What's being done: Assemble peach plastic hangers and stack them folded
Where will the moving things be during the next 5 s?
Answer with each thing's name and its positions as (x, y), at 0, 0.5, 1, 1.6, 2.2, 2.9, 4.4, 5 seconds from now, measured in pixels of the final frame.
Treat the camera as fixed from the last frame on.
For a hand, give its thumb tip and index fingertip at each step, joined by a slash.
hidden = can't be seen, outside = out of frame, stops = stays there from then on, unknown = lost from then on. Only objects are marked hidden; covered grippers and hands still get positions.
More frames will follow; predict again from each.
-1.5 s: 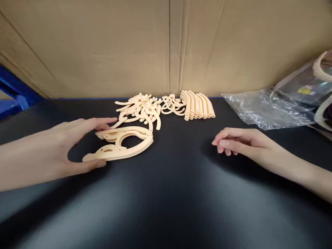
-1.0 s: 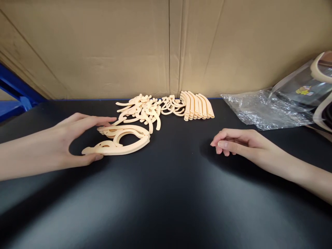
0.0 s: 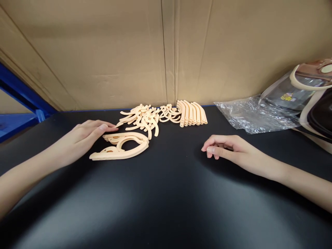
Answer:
small wavy peach hanger extension: hidden (118, 109) (173, 158) (179, 169) (179, 169) (179, 169) (183, 155) (180, 158)
small wavy peach hanger extension: hidden hidden (158, 125) (158, 125) (160, 124) (179, 146) (184, 162) (181, 165)
left hand: (108, 125)/(117, 129) (102, 121)/(112, 116) (161, 208)/(176, 160) (167, 198)/(175, 163) (174, 147)/(161, 132) (182, 164)/(175, 166) (176, 165)/(181, 160) (204, 223)/(212, 203)
right hand: (205, 149)/(203, 155) (206, 150)/(203, 155) (206, 150)/(201, 155) (206, 151)/(202, 155) (207, 151)/(203, 156) (206, 153)/(202, 155) (203, 159)/(197, 153) (203, 158)/(197, 150)

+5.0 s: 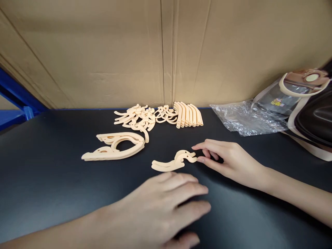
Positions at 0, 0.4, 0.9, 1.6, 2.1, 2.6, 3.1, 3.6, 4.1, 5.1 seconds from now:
peach hanger hook: hidden hidden (171, 113) (202, 149) (206, 172) stops
long curved peach hanger arm: hidden hidden hidden hidden hidden (197, 115) (198, 109) (179, 135) (177, 140) (178, 146)
long curved peach hanger arm: hidden hidden hidden hidden hidden (193, 115) (195, 110) (177, 130) (174, 137) (178, 141)
left hand: (198, 223)/(207, 203) (201, 234)/(212, 218) (198, 234)/(211, 218) (198, 235)/(209, 221) (197, 230)/(208, 219) (195, 236)/(209, 222) (196, 235)/(209, 221) (197, 236)/(209, 222) (196, 235)/(209, 221) (167, 148)/(166, 148)
right hand: (199, 158)/(192, 151) (195, 141)/(192, 141) (172, 114)/(174, 116) (209, 151)/(209, 155) (211, 149)/(216, 149) (191, 114)/(197, 113) (195, 108)/(198, 105) (185, 136)/(182, 130) (181, 142)/(177, 138) (210, 160)/(206, 163)

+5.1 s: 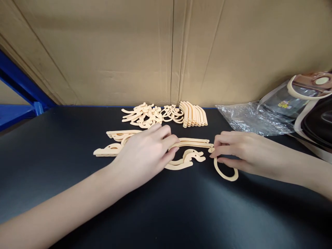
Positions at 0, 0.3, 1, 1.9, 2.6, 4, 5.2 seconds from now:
peach hanger hook: (218, 170) (217, 184) (214, 128) (212, 129) (211, 129) (205, 114) (201, 124)
long curved peach hanger arm: (188, 145) (188, 144) (189, 146) (192, 184) (157, 172) (171, 125) (164, 144)
left hand: (178, 146)/(175, 145) (171, 145)/(167, 149) (175, 153)/(166, 151) (179, 147)/(178, 150) (171, 135)/(172, 137) (180, 116)/(176, 139) (187, 145)/(184, 154)
right hand: (219, 159)/(214, 162) (229, 166)/(234, 173) (212, 131)/(214, 139) (211, 130)/(209, 132) (210, 134)/(210, 134) (199, 115)/(205, 116) (195, 126)/(195, 123)

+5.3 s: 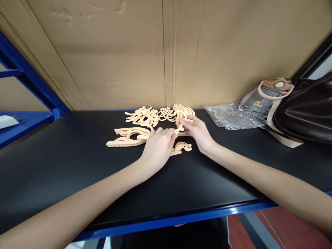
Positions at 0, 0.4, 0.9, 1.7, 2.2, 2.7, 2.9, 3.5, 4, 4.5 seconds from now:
long curved peach hanger arm: (158, 135) (159, 135) (154, 134) (153, 140) (152, 139) (152, 140) stops
left hand: (175, 134)/(174, 142) (174, 134)/(174, 139) (170, 130)/(170, 134) (170, 136)/(169, 138) (169, 134)/(167, 137) (171, 136)/(164, 141) (173, 138)/(165, 141) (171, 138)/(164, 141) stops
right hand: (180, 120)/(182, 118) (179, 119)/(182, 121) (179, 121)/(180, 121) (177, 123)/(178, 122) (175, 125)/(175, 124) (176, 124)/(175, 123) (175, 125)/(175, 125) (175, 125)/(177, 125) (176, 124)/(178, 123) (175, 126)/(175, 122)

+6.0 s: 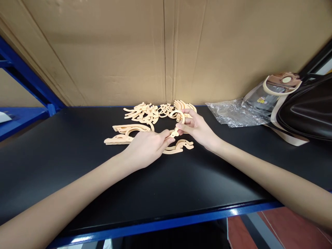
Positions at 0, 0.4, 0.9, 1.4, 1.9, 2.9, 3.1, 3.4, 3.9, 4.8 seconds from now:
peach hanger hook: (182, 119) (182, 120) (182, 120) (161, 116) (157, 116) (166, 117) stops
long curved peach hanger arm: (155, 142) (155, 143) (155, 142) (145, 148) (144, 148) (146, 148) (146, 147) (146, 146) (148, 145) (149, 144)
long curved peach hanger arm: hidden hidden hidden (178, 131) (179, 124) (184, 134) stops
left hand: (171, 138)/(163, 144) (171, 138)/(164, 145) (172, 138)/(166, 144) (168, 130)/(165, 130) (159, 124)/(162, 125) (166, 127)/(169, 126) (166, 127)/(170, 127) (166, 126)/(170, 126) (169, 127)/(169, 127) (166, 126)/(171, 126)
right hand: (176, 125)/(179, 114) (176, 126)/(177, 114) (174, 127)/(172, 113) (175, 134)/(174, 132) (182, 122)/(177, 126) (171, 135)/(178, 135) stops

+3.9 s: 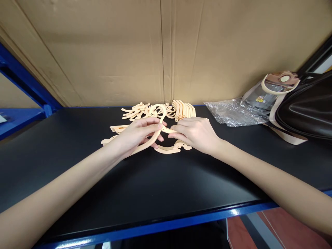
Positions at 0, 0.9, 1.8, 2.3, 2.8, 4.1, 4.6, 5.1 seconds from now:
peach hanger hook: (163, 115) (165, 116) (164, 112) (165, 112) (169, 115) (183, 112) (177, 126) (179, 131)
long curved peach hanger arm: (145, 146) (146, 144) (146, 142) (149, 139) (148, 136) (170, 130) (170, 136) (173, 137)
long curved peach hanger arm: (184, 133) (183, 132) (181, 132) (182, 133) (182, 127) (184, 106) (179, 120) (178, 128)
left hand: (166, 127)/(166, 128) (163, 126)/(168, 126) (163, 121)/(169, 122) (164, 123)/(168, 128) (166, 129)/(158, 140) (166, 131)/(169, 129) (166, 136)/(166, 137) (170, 139)/(174, 138)
right hand: (168, 134)/(177, 135) (170, 134)/(176, 134) (169, 132)/(175, 135) (168, 132)/(173, 139) (168, 133)/(177, 132) (186, 118)/(184, 109) (189, 123)/(181, 122) (189, 125)/(185, 128)

